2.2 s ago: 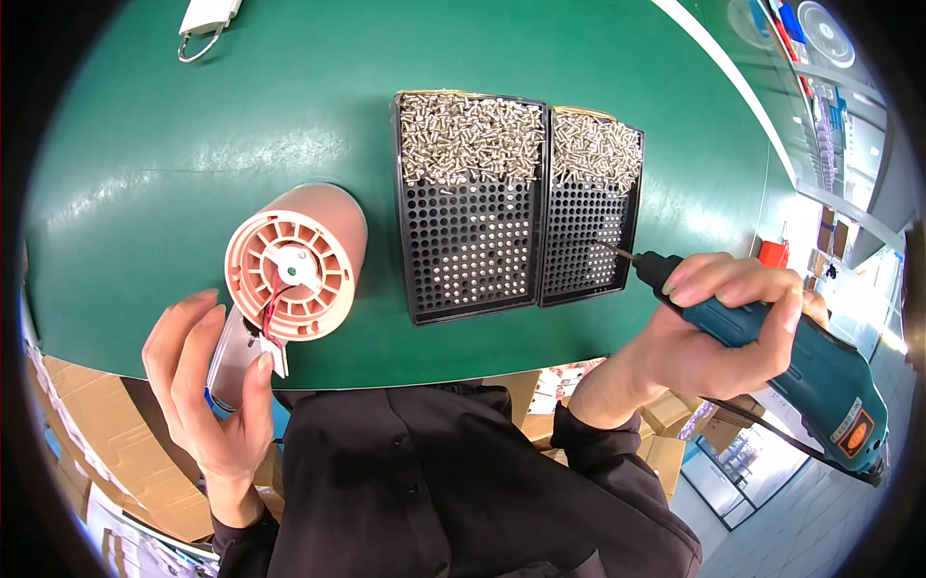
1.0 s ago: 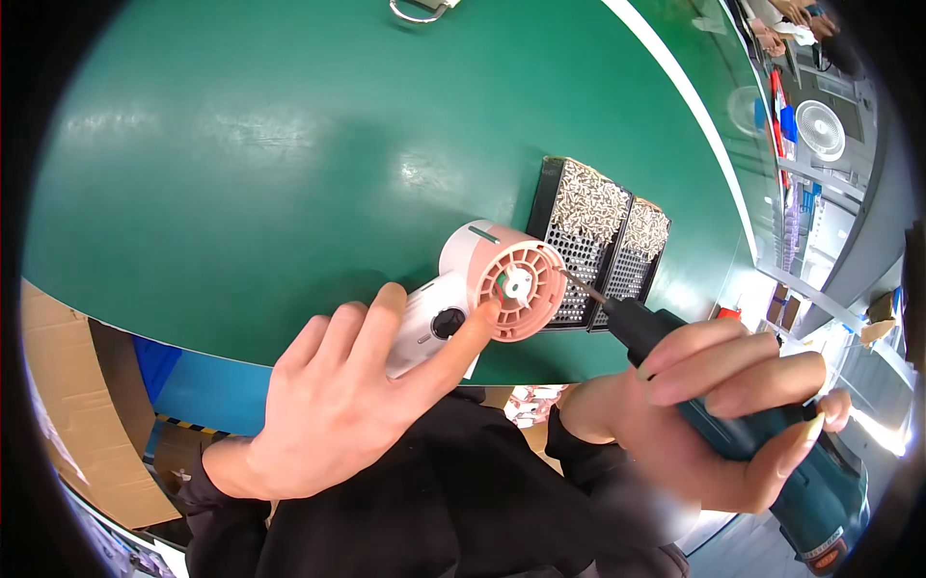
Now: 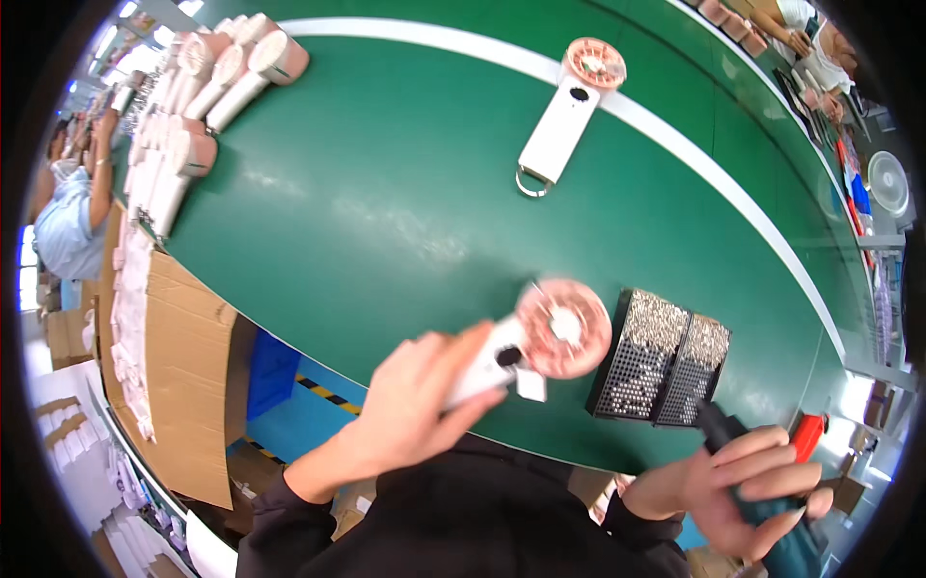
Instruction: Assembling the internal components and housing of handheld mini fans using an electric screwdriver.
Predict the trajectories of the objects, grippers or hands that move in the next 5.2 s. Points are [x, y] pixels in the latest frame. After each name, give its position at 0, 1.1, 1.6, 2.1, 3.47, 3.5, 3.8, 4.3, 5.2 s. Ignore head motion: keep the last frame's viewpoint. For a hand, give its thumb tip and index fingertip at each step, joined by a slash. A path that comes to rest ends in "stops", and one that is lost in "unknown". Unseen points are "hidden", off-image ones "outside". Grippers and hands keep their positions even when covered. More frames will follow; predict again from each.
teal electric screwdriver: [767, 499] [782, 449] [768, 430] [759, 424] [638, 504] [649, 511] [716, 467] [716, 462] [650, 465]
pink and white mini fan: [521, 347] [477, 124] stops
pink and white mini fan: [176, 171] [176, 171] [201, 206] [368, 276] [532, 305] [535, 306] [542, 324] [535, 364] [560, 383]
left hand: [489, 397]/[481, 324] [233, 149]/[218, 131] [202, 206]/[192, 215] [351, 317]/[347, 276] [559, 375]/[536, 314] [558, 374]/[534, 314] [511, 381]/[492, 325] [475, 397]/[524, 365] [497, 418]/[563, 385]
right hand: [788, 528]/[819, 490] [796, 436]/[802, 399] [767, 395]/[776, 378] [761, 386]/[769, 375] outside/[700, 537] outside/[707, 552] [746, 467]/[760, 428] [728, 460]/[741, 414] [670, 511]/[694, 446]

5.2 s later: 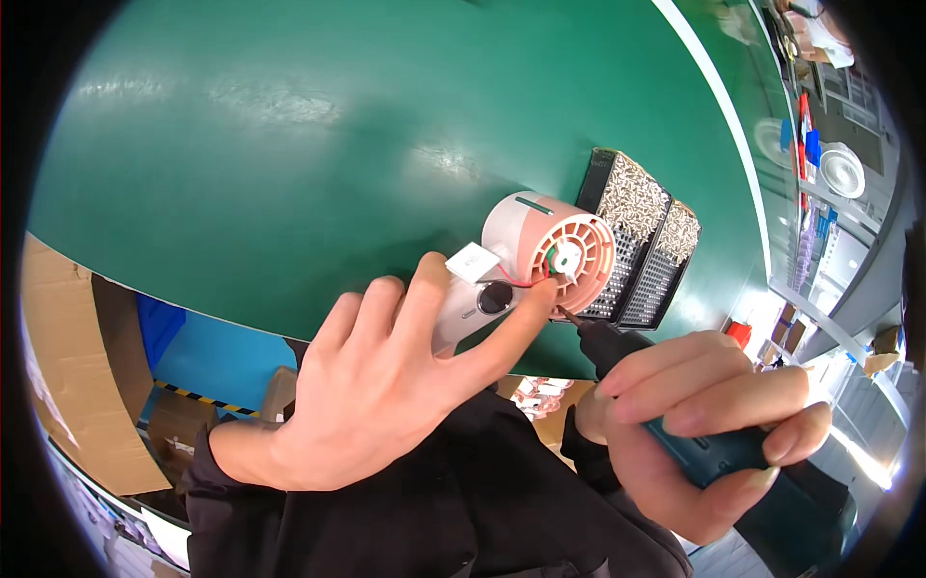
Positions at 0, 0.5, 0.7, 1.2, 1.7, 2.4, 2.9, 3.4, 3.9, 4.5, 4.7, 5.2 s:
teal electric screwdriver: [716, 448] [704, 456] [737, 456] [730, 411] [738, 459] [698, 450] [695, 484] [781, 392] [774, 366] [774, 386] [773, 426] [769, 418]
pink and white mini fan: [509, 277] [502, 275] [506, 275] [492, 273] [482, 295] [502, 299] [498, 296] [486, 281] [494, 273] [495, 276] [502, 271] [504, 278]
left hand: [426, 336]/[525, 286] [418, 323]/[511, 272] [425, 325]/[515, 275] [413, 308]/[491, 268] [398, 343]/[486, 299] [423, 355]/[500, 311] [426, 361]/[494, 314] [412, 330]/[502, 282] [405, 321]/[481, 259] [422, 323]/[503, 271] [420, 322]/[517, 272] [427, 319]/[514, 276]
right hand: [751, 518]/[782, 431] [705, 547]/[771, 461] [774, 519]/[807, 465] [743, 417]/[770, 366] [774, 524]/[805, 464] [759, 540]/[813, 421] outside/[807, 483] [802, 378]/[815, 355] [787, 342]/[761, 334] [797, 375]/[791, 356] [811, 467]/[825, 417] [835, 471]/[862, 374]

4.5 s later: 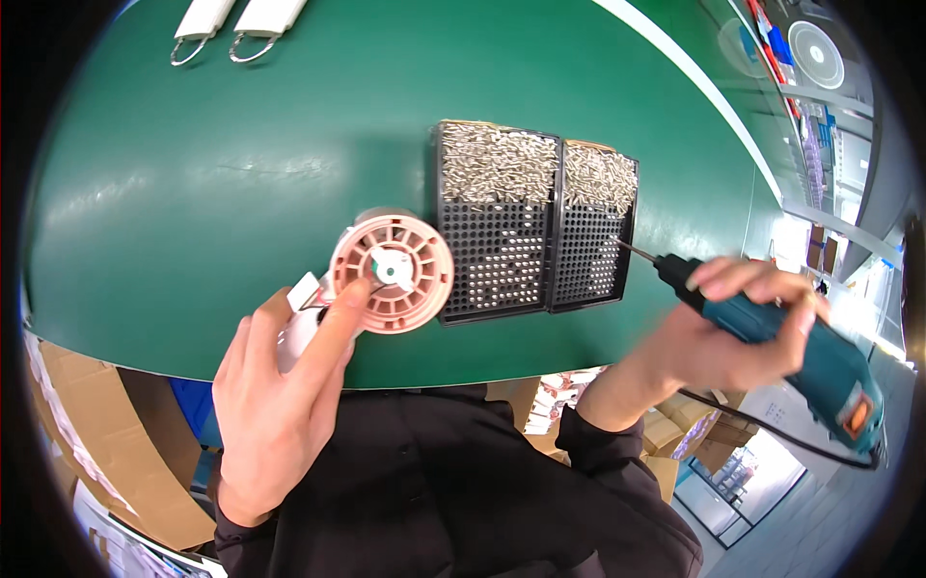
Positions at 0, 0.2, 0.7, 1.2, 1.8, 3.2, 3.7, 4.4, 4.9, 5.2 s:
teal electric screwdriver: [781, 340] [763, 416] [591, 473] [601, 371] [784, 326] [754, 232] [762, 295] [764, 300] [757, 334] [668, 438]
pink and white mini fan: [359, 293] [375, 286] [395, 289] [396, 293] [162, 148] outside outside outside outside hidden
pink and white mini fan: hidden hidden hidden hidden hidden hidden [85, 250] [361, 189] [353, 164] [329, 160]
left hand: [331, 348]/[358, 288] [330, 347]/[377, 284] [337, 343]/[383, 287] [350, 354]/[311, 289] [207, 233]/[146, 189] unknown
right hand: [811, 317]/[797, 292] [830, 475]/[847, 395] unknown

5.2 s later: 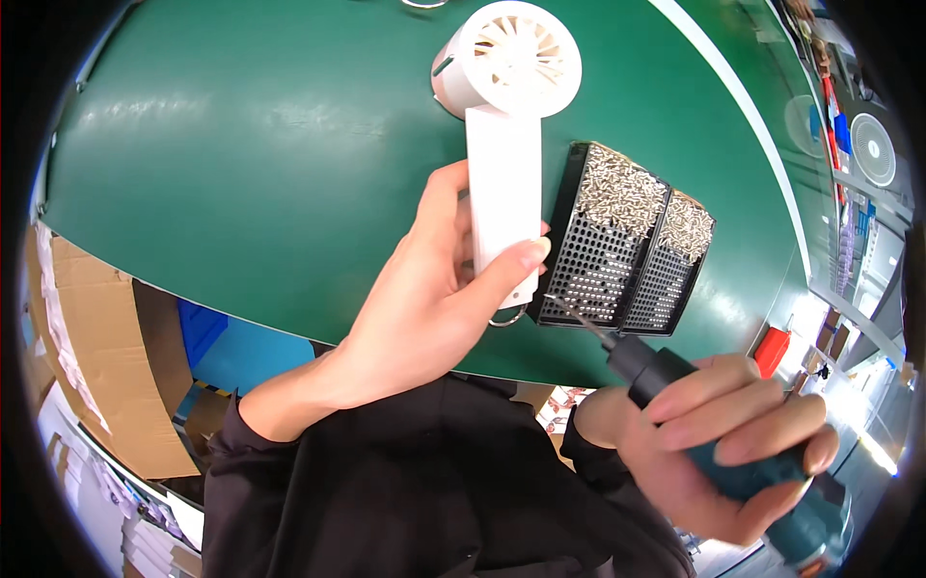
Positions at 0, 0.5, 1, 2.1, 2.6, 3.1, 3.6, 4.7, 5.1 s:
teal electric screwdriver: [731, 448] [679, 469] [666, 448] [765, 387] [765, 445] [763, 486] [703, 477] [770, 401] [757, 398]
pink and white mini fan: [505, 144] [489, 145] [486, 142] [435, 258] [480, 274] [491, 282] [488, 279] [478, 279] [472, 280]
left hand: [530, 250]/[504, 179] [533, 254]/[500, 179] [530, 252]/[500, 183] [379, 313]/[384, 251] [401, 328]/[484, 289] [417, 337]/[494, 308] [428, 335]/[504, 293] [407, 328]/[482, 281] [412, 334]/[484, 286]
right hand: [780, 524]/[820, 445] [716, 560]/[780, 477] [710, 540]/[754, 451] [795, 364]/[805, 323] [824, 488]/[858, 412] [799, 569]/[845, 489] [757, 569]/[820, 459] [803, 385]/[827, 342] [787, 376]/[795, 341]

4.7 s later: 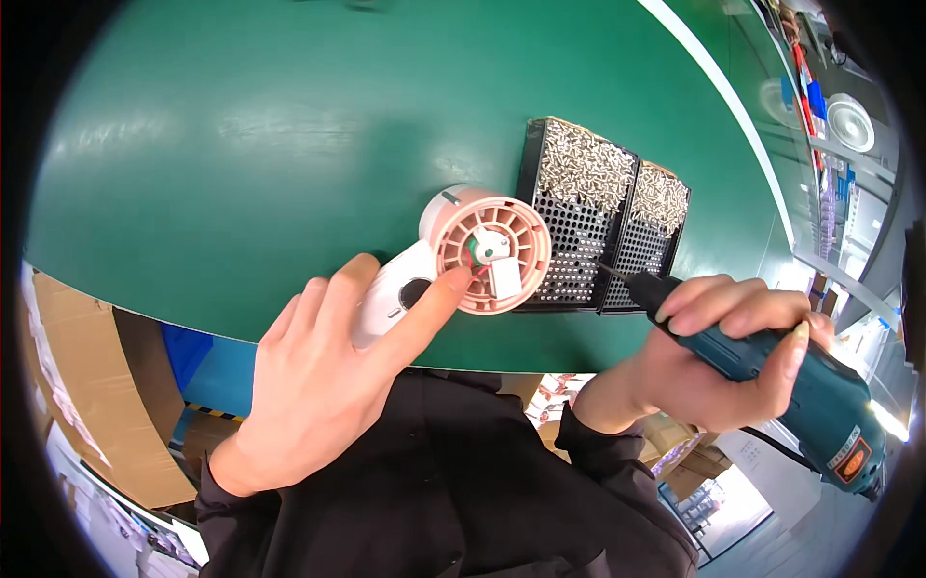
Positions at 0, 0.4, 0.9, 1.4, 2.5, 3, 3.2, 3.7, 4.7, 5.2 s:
teal electric screwdriver: [767, 373] [753, 371] [749, 440] [691, 467] [675, 488] [636, 526] [544, 521] [524, 500] [781, 350] [780, 345]
pink and white mini fan: [446, 272] [442, 274] [439, 293] [445, 293] [451, 292] [449, 294] [453, 291] [452, 293] [393, 281] [402, 283]
left hand: [378, 329]/[447, 273] [383, 335]/[449, 277] [360, 350]/[434, 307] [374, 354]/[442, 312] [390, 333]/[456, 279] [390, 333]/[457, 280] [386, 329]/[458, 284] [396, 326]/[457, 287] [377, 335]/[404, 272] [390, 338]/[415, 270]
right hand: [801, 353]/[822, 306] [783, 344]/[788, 306] [801, 495]/[835, 412] outside/[855, 475] outside/[858, 494] unknown

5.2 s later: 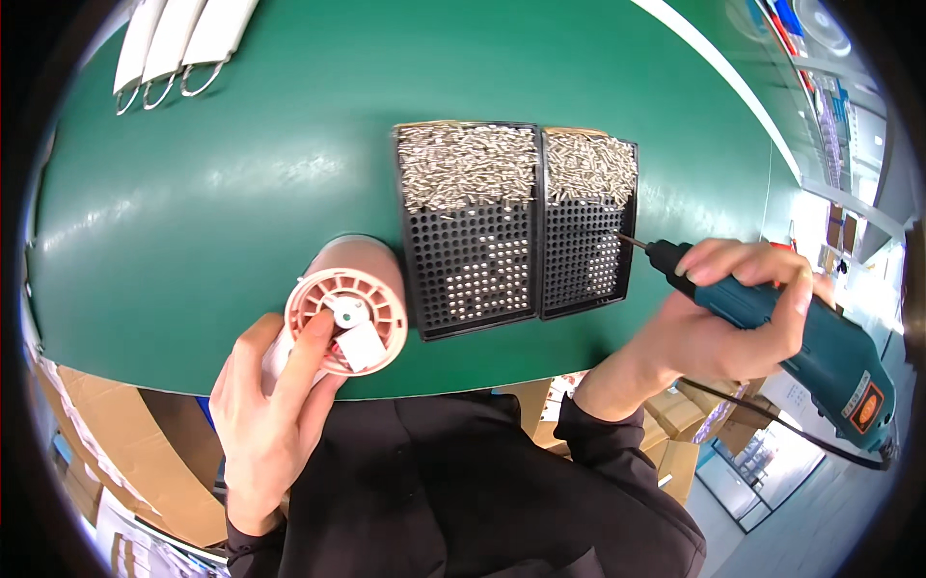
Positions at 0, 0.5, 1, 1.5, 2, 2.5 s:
teal electric screwdriver: [781, 329] [628, 568] [365, 549] outside [834, 317] [799, 247]
pink and white mini fan: [326, 325] [351, 322] [355, 323] [355, 324] hidden [136, 21]
left hand: [334, 375]/[324, 315] [330, 378]/[305, 321] [338, 381]/[315, 317] [333, 385]/[300, 312] [97, 164]/[71, 139] unknown

